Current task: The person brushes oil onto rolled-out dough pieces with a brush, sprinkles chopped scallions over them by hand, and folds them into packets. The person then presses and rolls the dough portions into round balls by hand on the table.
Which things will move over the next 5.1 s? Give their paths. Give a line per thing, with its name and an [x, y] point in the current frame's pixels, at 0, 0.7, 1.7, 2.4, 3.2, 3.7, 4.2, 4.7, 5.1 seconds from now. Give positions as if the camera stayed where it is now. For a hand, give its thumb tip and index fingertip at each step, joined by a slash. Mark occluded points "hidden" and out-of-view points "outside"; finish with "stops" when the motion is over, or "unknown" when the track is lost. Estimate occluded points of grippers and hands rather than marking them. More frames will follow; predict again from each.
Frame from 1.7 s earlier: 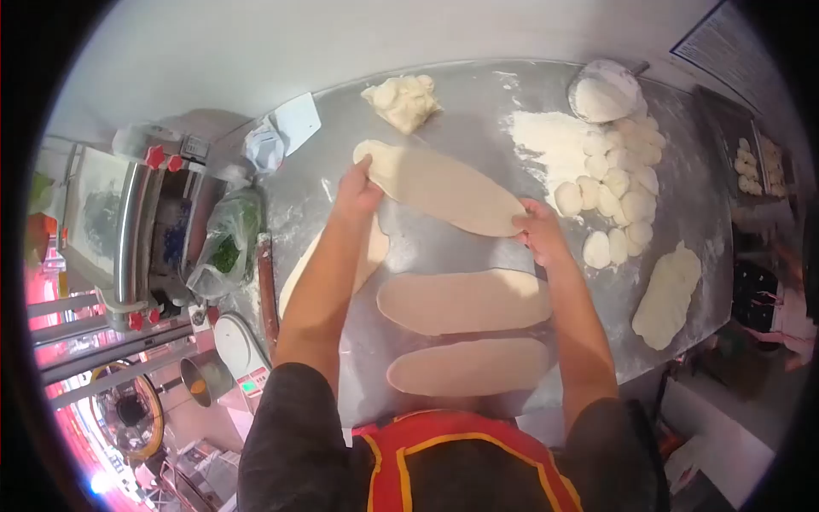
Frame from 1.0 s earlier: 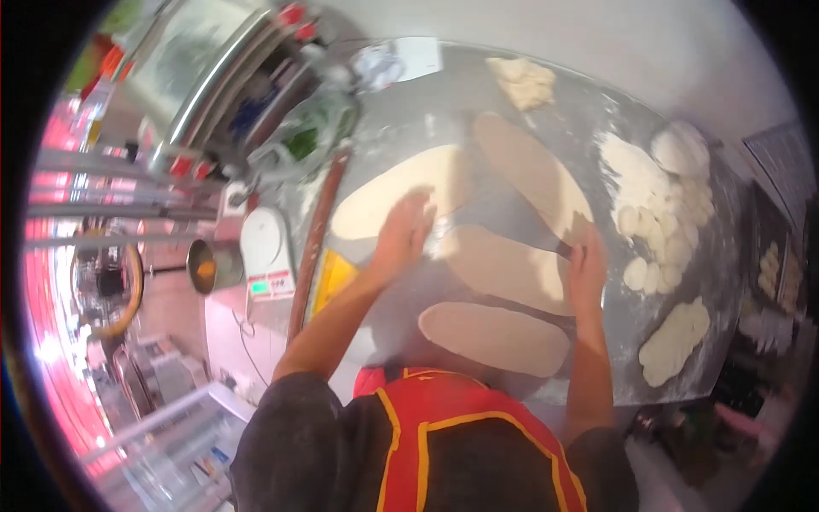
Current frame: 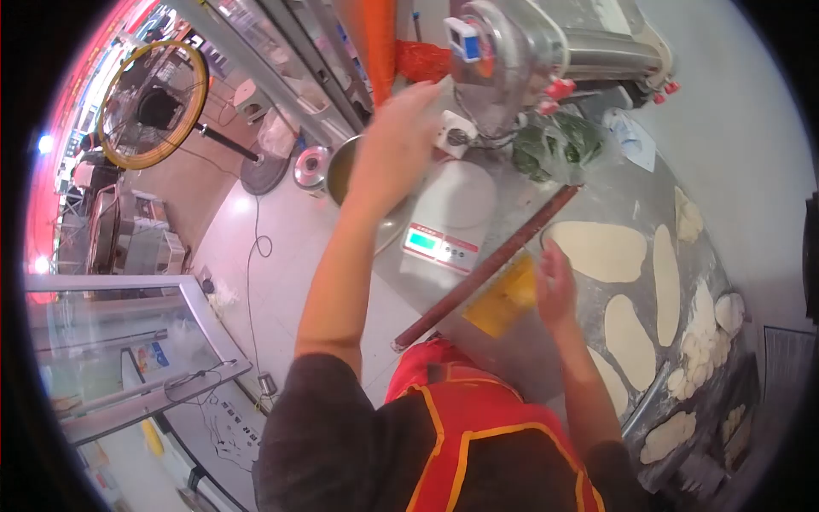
steel pot of oil: [358, 179] [386, 178] [647, 251] [604, 223] [578, 237] [583, 251] [600, 273] [601, 279] [584, 263]
orange pastry brush with blue band: [391, 177] [389, 161] [691, 289] [664, 286] [657, 391] [646, 374] [623, 429] [586, 372] [659, 375]
left hand: [425, 123]/[414, 103] [336, 191]/[328, 188] [636, 241]/[628, 244] [589, 215]/[579, 228] [557, 228]/[542, 240] [568, 241]/[551, 251] [589, 261]/[572, 268] [592, 267]/[575, 272] [568, 253]/[550, 260]
right hand: [535, 272]/[548, 241] [378, 162]/[381, 155] [703, 301]/[698, 293] [675, 291]/[670, 286] [665, 391]/[662, 394] [656, 378]/[649, 379] [630, 432]/[627, 431] [589, 375]/[591, 370] [666, 380]/[666, 376]

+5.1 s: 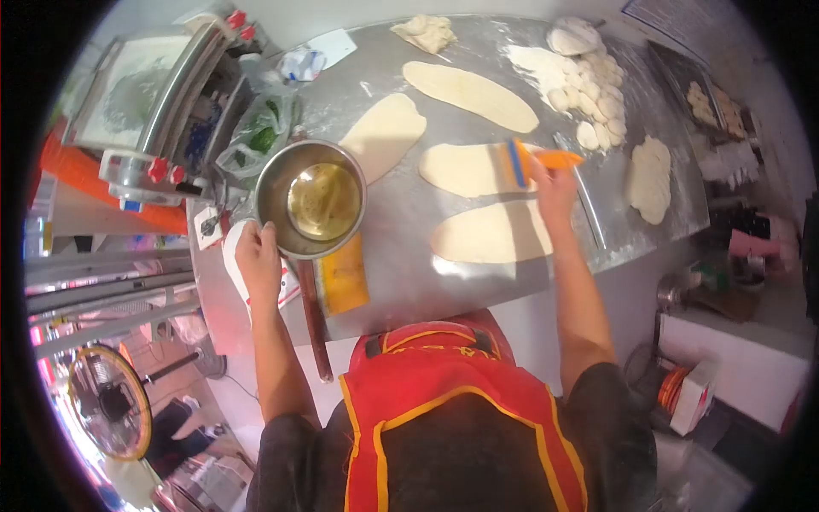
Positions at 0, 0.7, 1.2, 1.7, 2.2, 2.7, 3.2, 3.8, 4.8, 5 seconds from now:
steel pot of oil: [311, 200] [257, 280] [284, 230] [295, 217] [291, 215] [304, 210] [212, 307] stops
orange pastry brush with blue band: [530, 161] [355, 150] [497, 95] [426, 68] [493, 74] [493, 75] [222, 288] [212, 295] [197, 288] [197, 288]
left hand: [269, 223]/[267, 243] [234, 316]/[239, 336] [253, 263]/[257, 282] [262, 248]/[263, 268] [261, 245]/[263, 264] [274, 244]/[277, 259] [205, 343]/[216, 354] [205, 336]/[213, 338] [260, 250]/[258, 246] [386, 212]/[373, 193]
right hand: [535, 158]/[536, 155] [344, 139]/[355, 150] [503, 82]/[504, 82] [421, 64]/[423, 57] [482, 57]/[482, 55] [498, 58]/[495, 58] [203, 266]/[196, 249] [317, 67]/[313, 64] [348, 80]/[344, 77] [471, 97]/[466, 94]

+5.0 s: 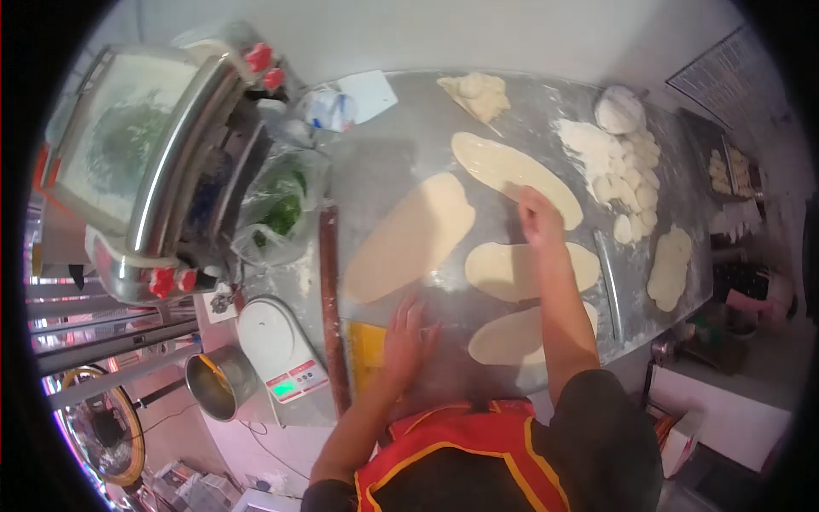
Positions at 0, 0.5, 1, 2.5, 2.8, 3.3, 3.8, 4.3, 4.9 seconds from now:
left hand: [432, 325]/[420, 305] [454, 312]/[442, 282] [454, 314]/[440, 282] [439, 341]/[427, 322] [439, 341]/[424, 320] [438, 343]/[426, 324] [438, 339]/[425, 322] [440, 339]/[427, 321] [444, 342]/[436, 326]
right hand: [528, 196]/[523, 191] [576, 192]/[574, 188] [572, 196]/[570, 193] [580, 277]/[579, 267] [510, 247]/[504, 238] [329, 127]/[324, 118] [335, 113]/[337, 112] [486, 288]/[481, 285] [600, 333]/[595, 330]

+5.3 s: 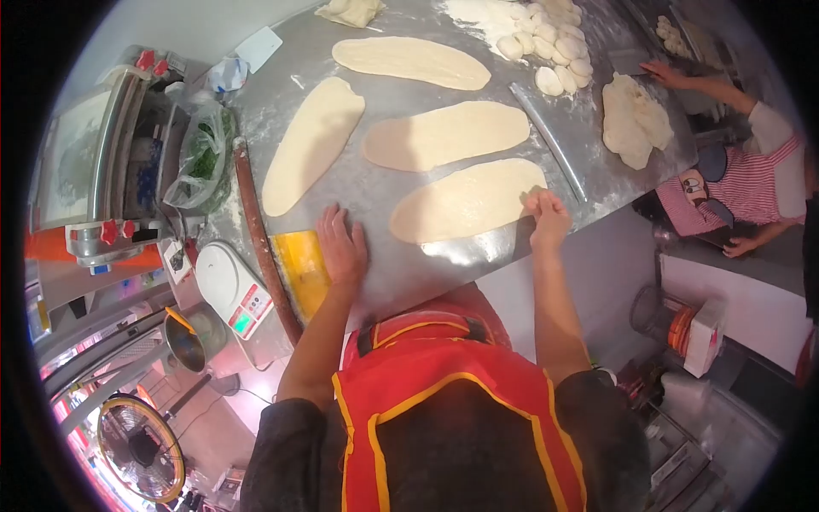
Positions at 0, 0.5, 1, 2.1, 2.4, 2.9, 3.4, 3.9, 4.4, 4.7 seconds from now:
handful of chopped scallions: hidden hidden hidden hidden [205, 152] [326, 65] [402, 49] [437, 129] [338, 121] [318, 126]
right hand: [536, 193]/[534, 189] [472, 132]/[468, 128] [234, 80]/[237, 79] [189, 165]/[194, 162] [191, 167]/[199, 159] [305, 58]/[308, 61] [400, 46]/[392, 44] [443, 129]/[430, 120] [329, 130]/[324, 126] [316, 125]/[301, 118]

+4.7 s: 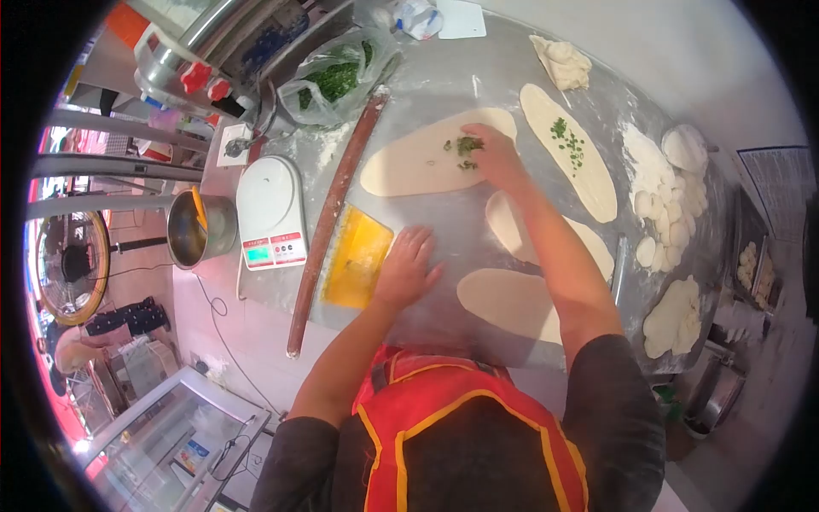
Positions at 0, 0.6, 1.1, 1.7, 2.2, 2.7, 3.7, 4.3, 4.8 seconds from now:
small handful of chopped scallions: hidden hidden hidden [382, 69] [552, 254] [533, 298] [521, 306] stops
right hand: [472, 149]/[464, 130] [524, 284]/[524, 274] [355, 101]/[349, 88] [365, 65]/[363, 60] [536, 263]/[538, 249] [532, 315]/[553, 301] [504, 248]/[533, 228] [557, 185]/[582, 171] [574, 194]/[593, 176]

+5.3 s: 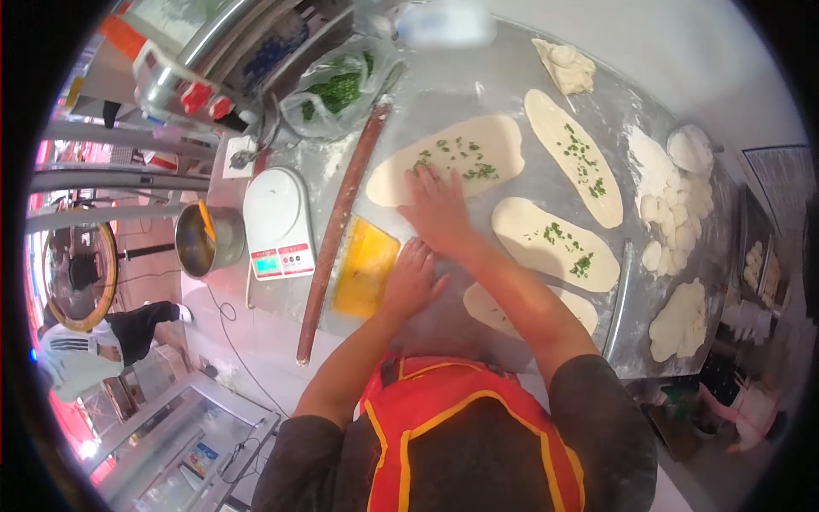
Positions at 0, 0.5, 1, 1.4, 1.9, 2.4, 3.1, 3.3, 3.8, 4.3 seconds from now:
wide oval dough sheet: [448, 160] [446, 163] [466, 157] [465, 160] [474, 146] [486, 138] [478, 153] [479, 152] [508, 149] [484, 100]
left hand: [443, 276]/[437, 248] [375, 199]/[362, 189] [426, 161]/[420, 162] [414, 184]/[414, 162] [417, 176]/[406, 176] [444, 153]/[444, 153] [458, 159]/[444, 145] [462, 160]/[453, 159] [501, 140]/[494, 144] [465, 101]/[462, 98]
right hand: [405, 208]/[410, 180] [416, 212]/[417, 176] [450, 199]/[449, 166] [430, 208]/[429, 168] [435, 162]/[433, 150] [458, 145]/[455, 138] [481, 160]/[479, 141] [481, 160]/[480, 138] [524, 151]/[534, 129] [495, 117]/[500, 101]

